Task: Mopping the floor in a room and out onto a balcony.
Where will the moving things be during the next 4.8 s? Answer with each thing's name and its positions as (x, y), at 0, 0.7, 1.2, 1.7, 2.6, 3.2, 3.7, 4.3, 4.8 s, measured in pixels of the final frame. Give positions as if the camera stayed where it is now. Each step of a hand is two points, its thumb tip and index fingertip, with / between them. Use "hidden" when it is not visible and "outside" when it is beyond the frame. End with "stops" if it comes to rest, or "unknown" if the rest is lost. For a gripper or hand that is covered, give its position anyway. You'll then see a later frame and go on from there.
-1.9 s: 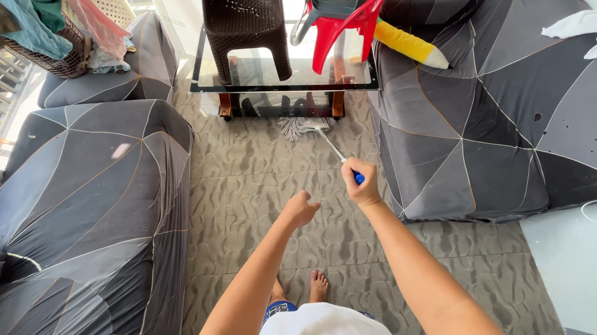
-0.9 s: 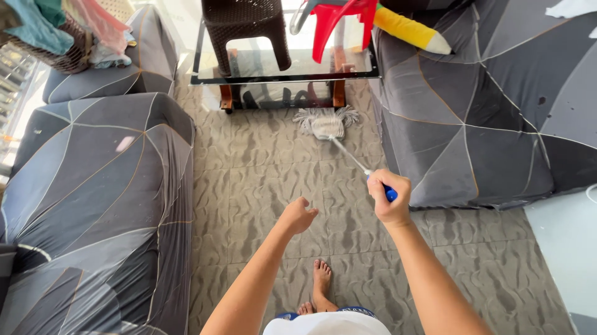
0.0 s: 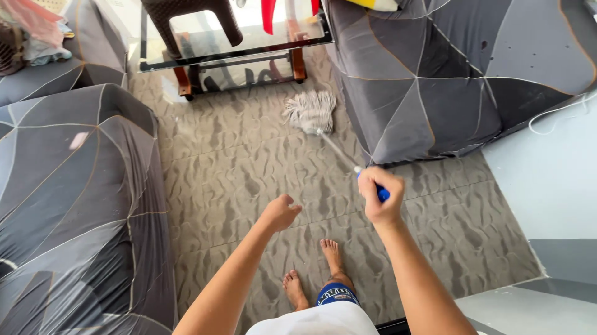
string mop with metal pole and blue grip: (335, 148) (396, 66) (382, 57) (337, 36) (413, 61) (379, 80) (428, 129) (465, 143) (516, 145)
left hand: (301, 206)/(290, 200) (359, 167)/(346, 164) (353, 167)/(341, 167) (313, 181)/(302, 182) (371, 138)/(359, 136) (347, 167)/(336, 164) (391, 177)/(379, 171) (422, 175)/(409, 170) (556, 171)/(539, 153)
right hand: (364, 178)/(363, 187) (417, 92)/(416, 100) (387, 97)/(389, 102) (350, 76)/(353, 71) (462, 81)/(465, 79) (408, 117)/(413, 114) (486, 156)/(493, 155) (566, 155)/(558, 163) outside

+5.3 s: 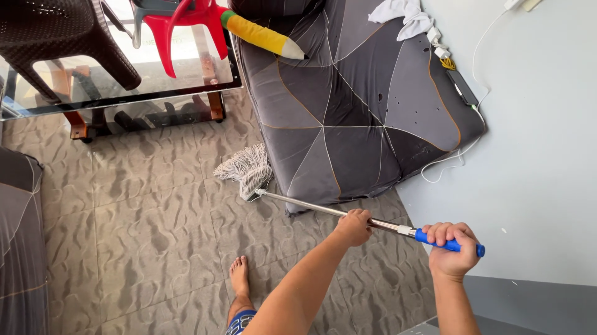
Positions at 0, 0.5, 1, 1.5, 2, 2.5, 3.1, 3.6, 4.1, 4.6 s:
string mop with metal pole and blue grip: (326, 210) (221, 156) (77, 193) (210, 191) (319, 190) (222, 227) (52, 330) (228, 280) (460, 245) (489, 236)
left hand: (371, 230)/(368, 219) (264, 174)/(264, 162) (139, 200)/(131, 189) (272, 193)/(263, 189) (373, 197)/(360, 196) (276, 210)/(273, 216) (134, 297)/(129, 296) (296, 272)/(288, 269) (508, 262)/(494, 259) (537, 249)/(519, 245)
right hand: (457, 233)/(452, 240) (305, 145)/(304, 150) (136, 162)/(135, 166) (300, 167)/(293, 170) (433, 189)/(430, 197) (315, 199)/(318, 205) (120, 316)/(115, 316) (352, 263)/(341, 260) (589, 274)/(585, 284) outside

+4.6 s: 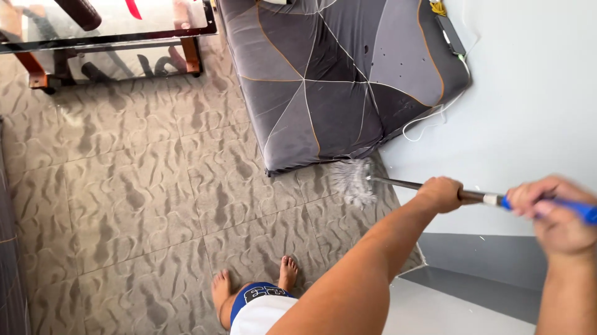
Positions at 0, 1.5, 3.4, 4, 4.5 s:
string mop with metal pole and blue grip: (424, 188) (84, 286) (320, 240) (139, 322) (380, 238)
left hand: (473, 202)/(459, 199) (169, 259)/(157, 256) (388, 230)/(381, 229) (203, 295)/(193, 295) (444, 240)/(427, 241)
right hand: (542, 208)/(533, 209) (178, 260)/(170, 257) (464, 188)/(459, 197) (237, 293)/(239, 301) (564, 219)/(554, 234)

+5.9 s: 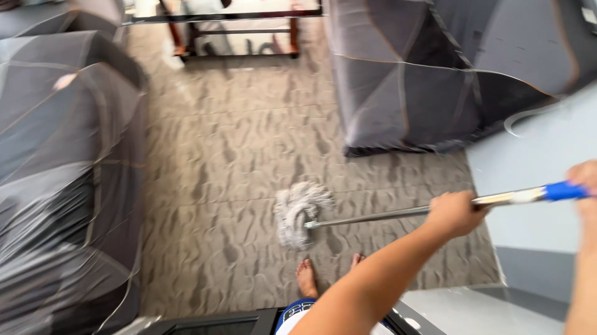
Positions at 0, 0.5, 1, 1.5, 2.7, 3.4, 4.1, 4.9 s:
string mop with metal pole and blue grip: (410, 212) (212, 242) (355, 209) (448, 206) (308, 247) (349, 273) (259, 308) (482, 253)
left hand: (490, 210)/(474, 214) (268, 231)/(263, 233) (427, 213)/(417, 211) (533, 212)/(517, 212) (363, 235)/(357, 234) (409, 270)/(401, 268) (320, 285)/(311, 276) (437, 280)/(421, 255)
right hand: outside (304, 207)/(296, 219) (556, 184)/(532, 198) outside (459, 208)/(450, 222) (537, 237)/(526, 259) (370, 290)/(368, 299) (464, 290)/(476, 303)

